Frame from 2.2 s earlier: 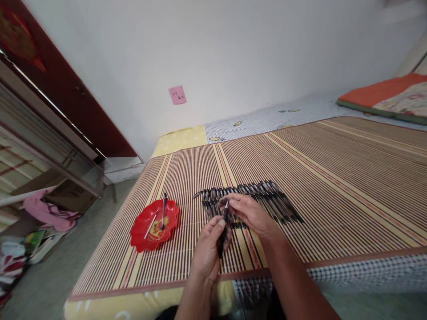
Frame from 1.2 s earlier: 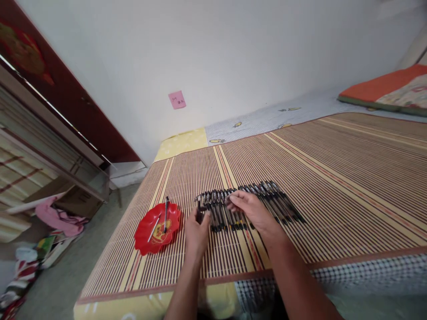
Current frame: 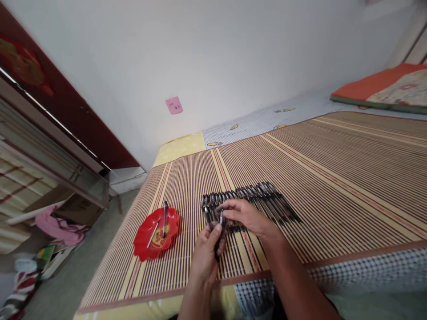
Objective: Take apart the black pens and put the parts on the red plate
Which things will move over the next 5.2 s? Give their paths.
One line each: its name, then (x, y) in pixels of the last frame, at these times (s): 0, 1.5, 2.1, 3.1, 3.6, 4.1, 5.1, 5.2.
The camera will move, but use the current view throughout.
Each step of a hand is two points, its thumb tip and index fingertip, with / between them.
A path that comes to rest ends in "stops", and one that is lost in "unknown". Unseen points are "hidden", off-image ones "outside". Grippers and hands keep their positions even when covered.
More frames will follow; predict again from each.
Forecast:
black pen with clear barrel: (220, 233) (227, 218) (226, 219) (220, 221) (151, 222) (156, 222) (167, 220) (167, 220)
black pen cap: (222, 217) (230, 205) (228, 209) (221, 211) (150, 207) (156, 207) (167, 208) (167, 208)
left hand: (223, 224)/(221, 228) (231, 226)/(229, 234) (230, 227)/(229, 231) (224, 227)/(221, 224) (153, 216)/(152, 215) unknown
right hand: (222, 213)/(219, 212) (231, 197)/(227, 197) (225, 206)/(221, 207) (224, 206)/(224, 213) (230, 197)/(228, 204) stops

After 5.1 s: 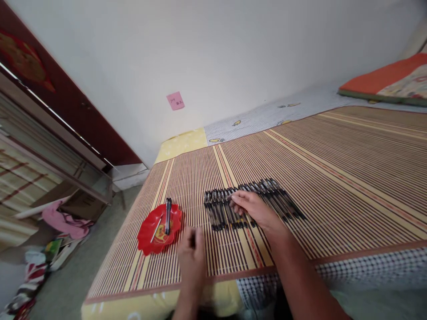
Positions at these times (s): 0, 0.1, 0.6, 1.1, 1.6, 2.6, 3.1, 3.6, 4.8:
black pen with clear barrel: (209, 212) (209, 212) (209, 212) (205, 218) (198, 218) (209, 216) (209, 216) (209, 216) (221, 215)
left hand: (199, 230)/(200, 243) (229, 246)/(228, 264) (210, 223)/(206, 227) (206, 220)/(204, 216) (198, 224)/(195, 221) (210, 217)/(206, 216) (210, 216)/(205, 215) (211, 216)/(205, 215) (224, 222)/(222, 227)

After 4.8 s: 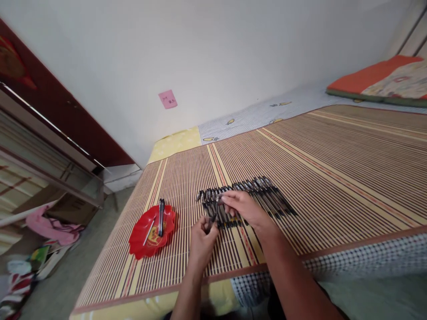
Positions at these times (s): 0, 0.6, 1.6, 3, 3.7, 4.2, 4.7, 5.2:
black pen with clear barrel: (213, 216) (214, 218) (229, 198) (230, 197) (233, 199) (223, 207) (213, 225) (215, 227)
right hand: (221, 198)/(217, 199) (218, 204)/(217, 205) (244, 178)/(244, 179) (246, 177)/(244, 176) (247, 177)/(243, 175) (231, 188)/(227, 186) (218, 203)/(213, 203) (216, 206)/(217, 206)

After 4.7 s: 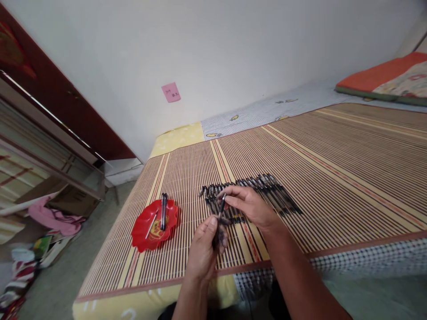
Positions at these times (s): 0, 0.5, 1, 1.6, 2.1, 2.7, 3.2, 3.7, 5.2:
black pen with clear barrel: (219, 220) (220, 222) (221, 220) (220, 221) (220, 221) (214, 220) (210, 219) (215, 220) (220, 219)
left hand: (218, 217)/(223, 226) (223, 219)/(221, 221) (223, 219)/(223, 220) (221, 217)/(223, 221) (221, 217)/(221, 220) (215, 216)/(214, 221) (211, 213)/(211, 218) (218, 216)/(218, 220) (222, 216)/(220, 221)
right hand: (224, 198)/(219, 198) (222, 202)/(223, 202) (226, 197)/(221, 197) (226, 195)/(219, 193) (223, 200)/(216, 200) (210, 206)/(215, 211) (206, 203)/(207, 208) (214, 199)/(208, 205) (223, 193)/(216, 195)

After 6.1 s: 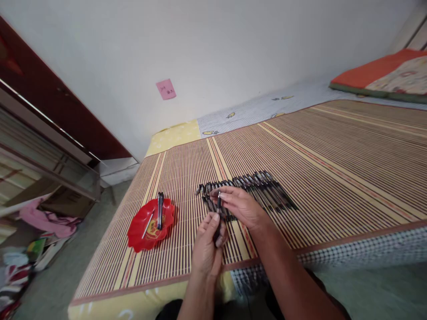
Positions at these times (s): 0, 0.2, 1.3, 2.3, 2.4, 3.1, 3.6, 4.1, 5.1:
black pen with clear barrel: (218, 218) (219, 218) (217, 218) (191, 199) (189, 195) (189, 205) (191, 207) (199, 208) (204, 200)
black pen cap: (199, 189) (199, 189) (199, 189) (199, 189) (199, 189) (199, 189) (202, 198) (221, 181) (211, 189)
left hand: (220, 214)/(217, 221) (222, 214)/(219, 219) (220, 214)/(217, 219) (199, 198)/(196, 199) (195, 195)/(193, 196) (199, 200)/(196, 206) (201, 210)/(199, 207) (199, 207)/(205, 213) (203, 209)/(208, 214)
right hand: (220, 195)/(216, 194) (218, 197)/(218, 194) (219, 194)/(215, 196) (225, 184)/(224, 188) (228, 182)/(226, 187) (225, 189)/(224, 192) (197, 202)/(197, 200) (217, 180)/(218, 179) (207, 188)/(207, 186)

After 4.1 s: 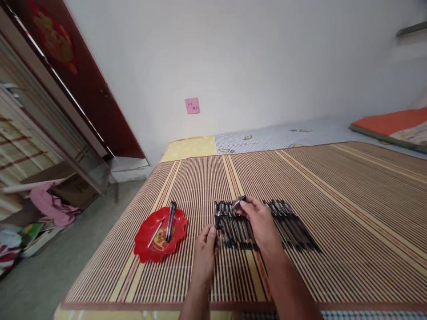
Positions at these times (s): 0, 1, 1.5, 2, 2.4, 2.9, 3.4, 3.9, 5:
black pen with clear barrel: (217, 227) (223, 219) (220, 223) (218, 224) (218, 226) (196, 222) (172, 218) (173, 221) (177, 226)
black pen cap: (238, 202) (228, 207) (223, 211) (220, 212) (220, 214) (197, 205) (174, 209) (177, 210) (182, 212)
left hand: (217, 226)/(220, 233) (221, 229)/(223, 235) (224, 231)/(222, 228) (222, 230)/(219, 229) (223, 233)/(220, 231) (199, 228)/(196, 227) (172, 222)/(172, 221) (174, 224)/(173, 222) (217, 233)/(218, 244)
right hand: (239, 200)/(239, 199) (229, 207)/(227, 205) (224, 214)/(223, 212) (221, 216)/(222, 218) (220, 221)/(222, 223) (221, 215)/(218, 214) (220, 217)/(219, 217) (220, 217)/(218, 218) (261, 197)/(260, 201)

